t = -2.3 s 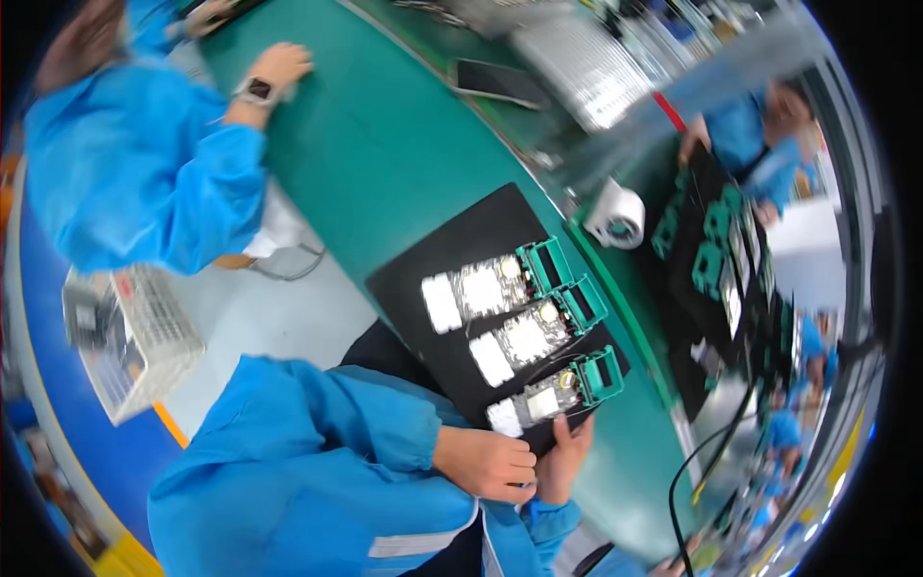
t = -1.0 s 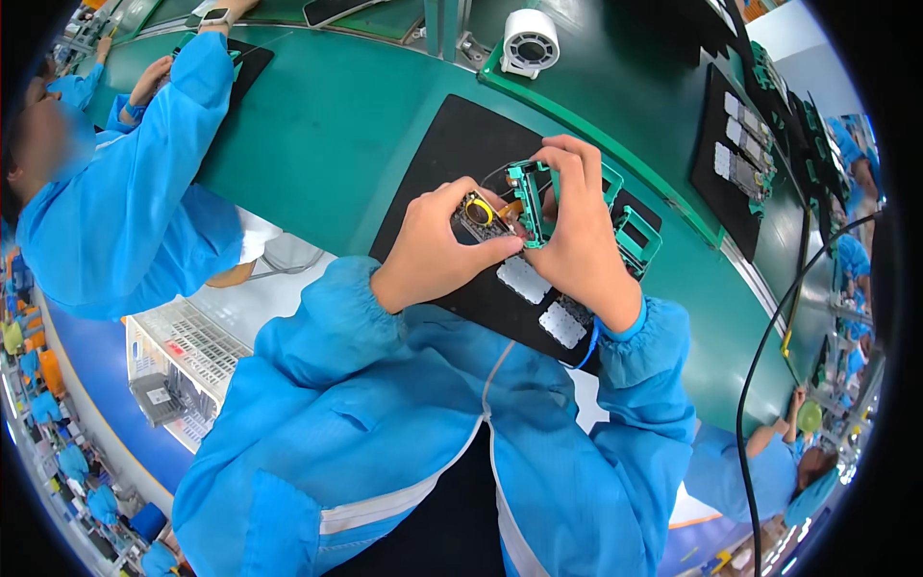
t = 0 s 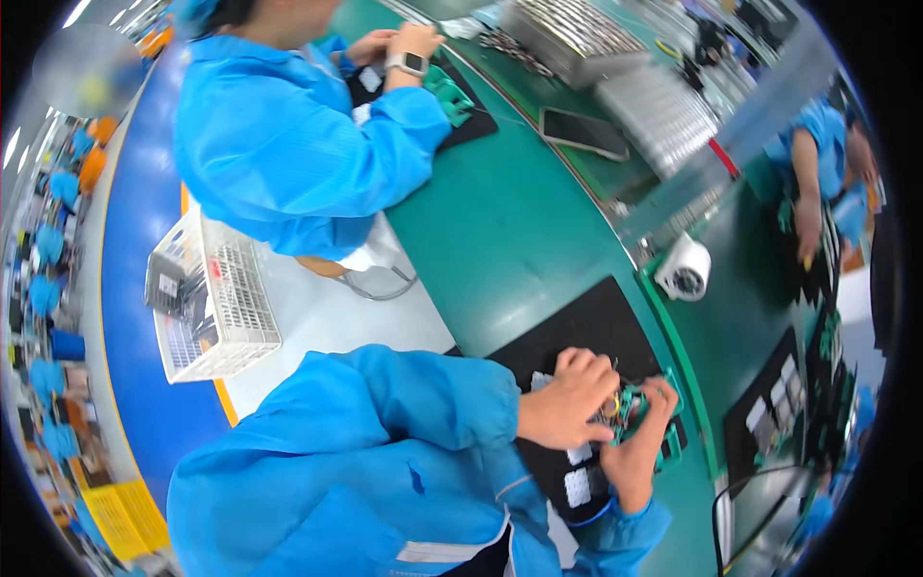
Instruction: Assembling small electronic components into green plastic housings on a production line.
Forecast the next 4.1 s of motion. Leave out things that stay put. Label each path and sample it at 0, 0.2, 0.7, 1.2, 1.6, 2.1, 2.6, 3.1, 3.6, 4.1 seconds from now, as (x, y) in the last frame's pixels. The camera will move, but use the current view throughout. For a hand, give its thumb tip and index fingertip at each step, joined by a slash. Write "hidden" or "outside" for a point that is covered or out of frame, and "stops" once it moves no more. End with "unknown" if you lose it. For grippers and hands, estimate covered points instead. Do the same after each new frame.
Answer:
circuit board with green housing: (606, 407) (609, 415) (594, 367) (595, 341) stops
circuit board with green housing: hidden hidden (611, 431) (644, 436) (641, 484) (629, 435) (630, 435) (640, 437) (611, 374) (613, 376)
circuit board with green housing: (608, 450) (608, 450) (608, 450) (608, 450) (608, 450) (608, 450) (608, 450) (608, 450) (608, 450) (635, 443)
left hand: (605, 438)/(608, 391) (602, 447)/(609, 403) (594, 368)/(602, 327) (623, 453)/(652, 421) (614, 500)/(647, 491) (634, 454)/(639, 427) (631, 455)/(645, 426) (631, 461)/(640, 425) (588, 434)/(609, 415) (622, 453)/(656, 423)
right hand: (610, 425)/(638, 390) (607, 439)/(637, 401) (640, 441)/(666, 381) (665, 465)/(687, 407) (648, 497)/(684, 466) (639, 449)/(678, 427) (635, 453)/(670, 424) (632, 453)/(659, 422) (647, 407)/(668, 359) (653, 457)/(675, 419)

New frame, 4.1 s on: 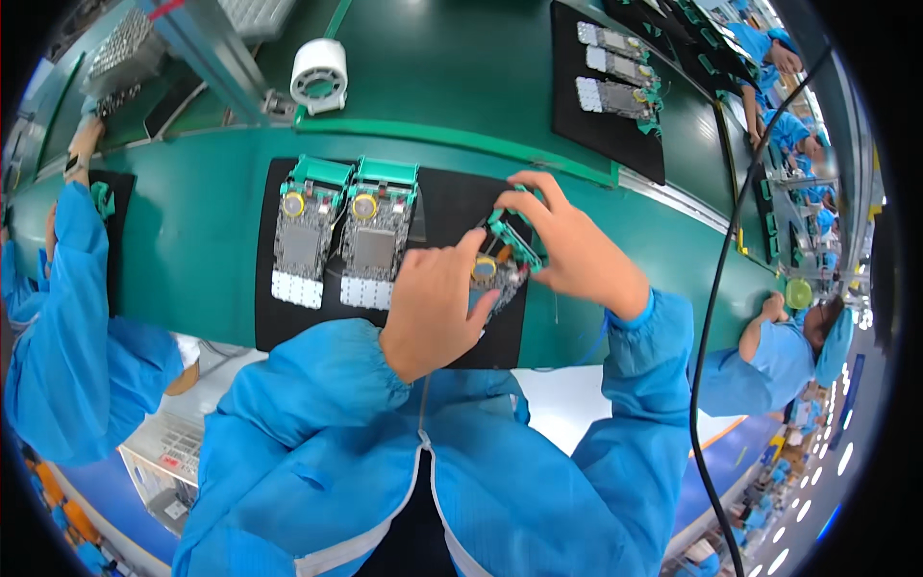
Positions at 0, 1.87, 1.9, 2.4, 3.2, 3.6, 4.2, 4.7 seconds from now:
black foam tray: (392, 260) (398, 265) (394, 269) (436, 299) (638, 72) (654, 94) stops
circuit board with green housing: (498, 267) (646, 27) stops
left hand: (485, 299)/(482, 235) (308, 260)/(276, 216) (298, 257)/(263, 210) (332, 232)/(317, 188) (613, 164)/(590, 129) (578, 182)/(588, 180) (582, 226)/(590, 227) (419, 376)/(418, 369)
right hand: (537, 262)/(504, 206) (520, 273)/(551, 220) (517, 287)/(562, 238) (577, 334)/(591, 297) (713, 89)/(720, 71) (693, 234)/(692, 214) (684, 218)/(691, 207) (642, 268)/(652, 249)

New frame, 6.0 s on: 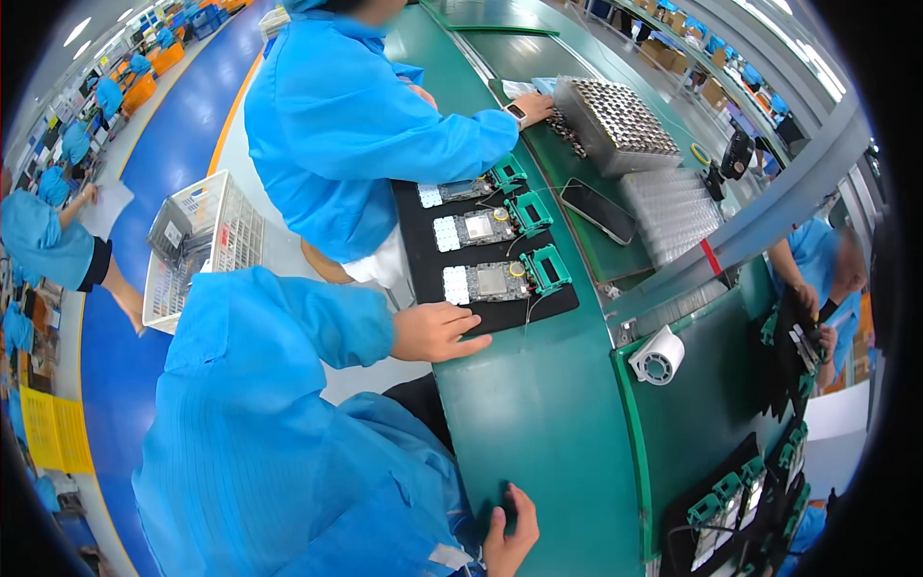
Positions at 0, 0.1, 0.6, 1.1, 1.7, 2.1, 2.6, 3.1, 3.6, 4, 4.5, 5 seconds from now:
black foam tray: (483, 245) (490, 249) (518, 377) (543, 430) stops
circuit board with green housing: (470, 185) (470, 185) (470, 185) (543, 389) (566, 458) (560, 428) (567, 442) (568, 440) (539, 377) (556, 378) stops
circuit board with green housing: (490, 225) (490, 225) (490, 225) (490, 225) (490, 225) (490, 225) (490, 225) (490, 225) (541, 438) (567, 461) (562, 472) (564, 489)
left hand: (457, 338)/(487, 334) (461, 342)/(485, 341) (493, 515)/(511, 517) (551, 408)/(566, 366) (544, 480)/(572, 464) (552, 452)/(555, 422) (558, 467)/(567, 429) (554, 466)/(564, 430) (537, 372)/(537, 352) (580, 462)/(591, 455) (571, 491)/(569, 474) (565, 510)/(576, 477)
right hand: (502, 511)/(515, 489) (509, 501)/(523, 481) (540, 471)/(578, 465) (593, 455)/(629, 416) (582, 471)/(607, 424) (569, 452)/(605, 409) (565, 468)/(593, 420) (563, 471)/(589, 413) (610, 448)/(611, 404) (594, 486)/(622, 440) (579, 491)/(623, 463) (568, 508)/(602, 471)

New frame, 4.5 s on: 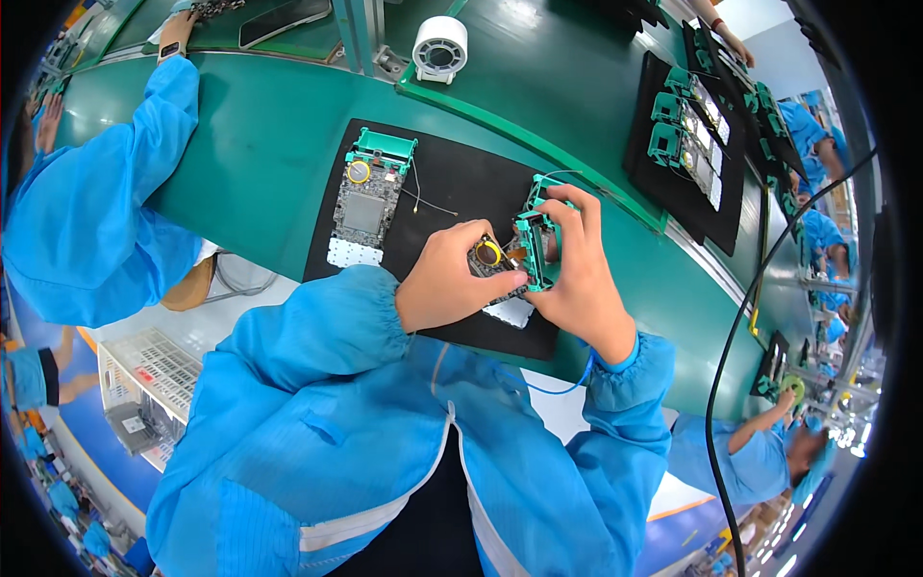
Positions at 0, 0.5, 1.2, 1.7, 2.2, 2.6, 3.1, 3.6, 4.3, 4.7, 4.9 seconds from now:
black foam tray: (440, 238) (440, 238) (440, 238) (440, 238) (440, 238) (440, 238) (440, 238) (440, 238) (440, 238) (469, 268) (495, 271)
circuit board with green housing: (505, 255) (520, 272) (459, 217) stops
circuit board with green housing: (528, 260) (528, 260) (528, 260) (526, 250) (571, 298) (571, 288) (573, 294) (584, 290) (544, 332) stops
left hand: (515, 282)/(496, 264) (531, 304)/(506, 262) (514, 326)/(530, 300) (465, 332)/(487, 279) (553, 309)/(563, 294) (574, 318)/(559, 287) (576, 325)/(564, 280) (581, 319)/(572, 274) (418, 277)/(416, 228) (393, 206)/(381, 170) (418, 225)/(416, 178)
right hand: (524, 274)/(541, 208) (537, 296)/(530, 233) (577, 252)/(545, 183) (588, 239)/(553, 185) (591, 311)/(591, 256) (581, 304)/(599, 254) (579, 315)/(595, 260) (583, 310)/(588, 259) (561, 246)/(594, 199) (568, 348)/(586, 317) (589, 360)/(614, 330)

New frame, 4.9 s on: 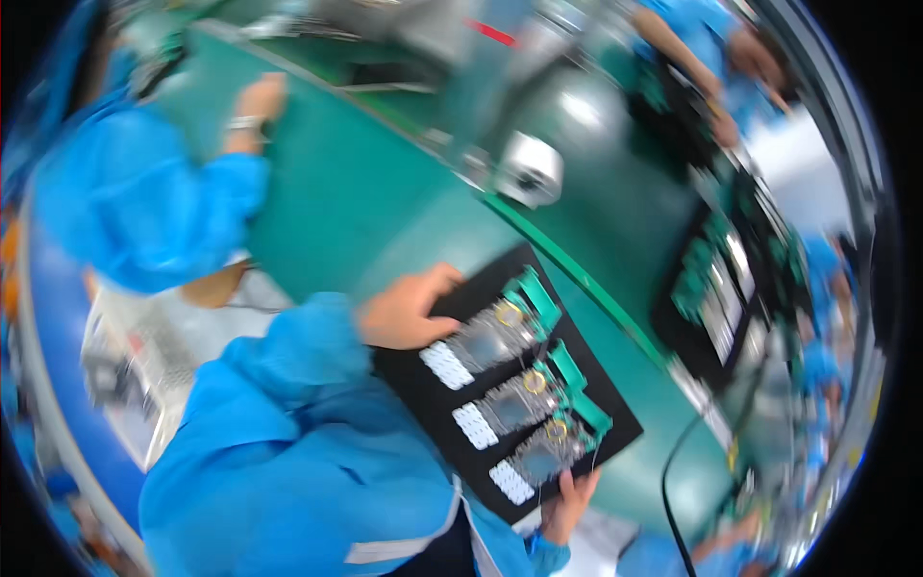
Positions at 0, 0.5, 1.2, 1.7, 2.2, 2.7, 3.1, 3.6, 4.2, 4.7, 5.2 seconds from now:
black foam tray: (505, 382) (720, 324) (724, 296) stops
left hand: (449, 324)/(458, 279) (561, 326)/(565, 325) (576, 359)/(578, 355) (578, 364)/(583, 356) (563, 361)/(567, 354) (559, 361)/(561, 359) (554, 360)/(555, 358) (553, 361)/(555, 358) (550, 361)/(552, 358) (552, 366)/(553, 361) (544, 368)/(548, 362)
right hand: (563, 472)/(592, 449) (673, 412)/(691, 406) (611, 351)/(616, 345) (595, 374)/(596, 368) (587, 378)/(613, 356) (569, 381)/(592, 351) (566, 383)/(585, 352) (562, 385)/(581, 353) (581, 380)/(569, 382) (568, 385)/(565, 387) (570, 374)/(572, 370)

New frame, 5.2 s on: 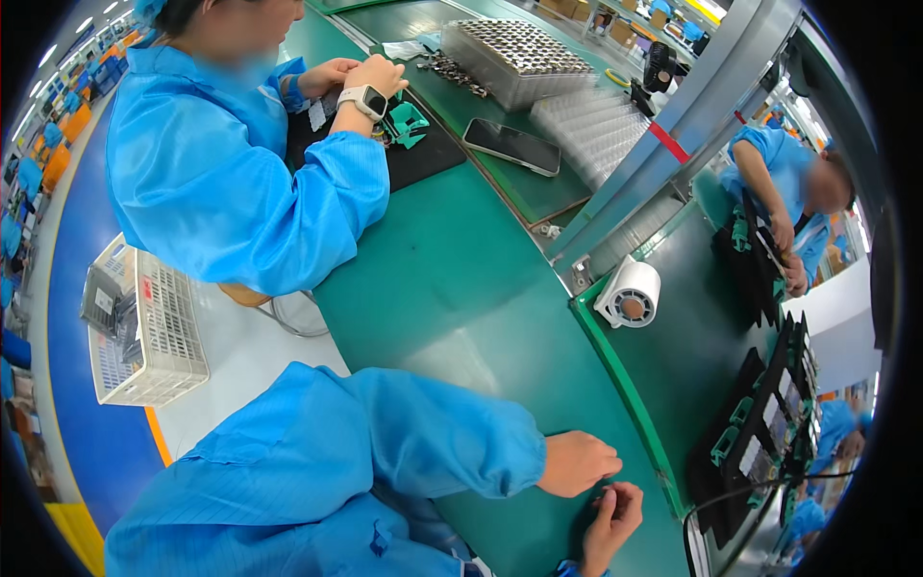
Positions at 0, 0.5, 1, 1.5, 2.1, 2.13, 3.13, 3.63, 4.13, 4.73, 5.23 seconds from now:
right hand: (614, 490)/(616, 487) (614, 491)/(620, 484) (609, 493)/(617, 482) (609, 495)/(617, 483) (601, 499)/(607, 490) (601, 500)/(606, 490) (600, 498)/(608, 485) (604, 512)/(605, 511) (603, 510)/(606, 505) (598, 504)/(601, 498) (591, 495)/(595, 488)

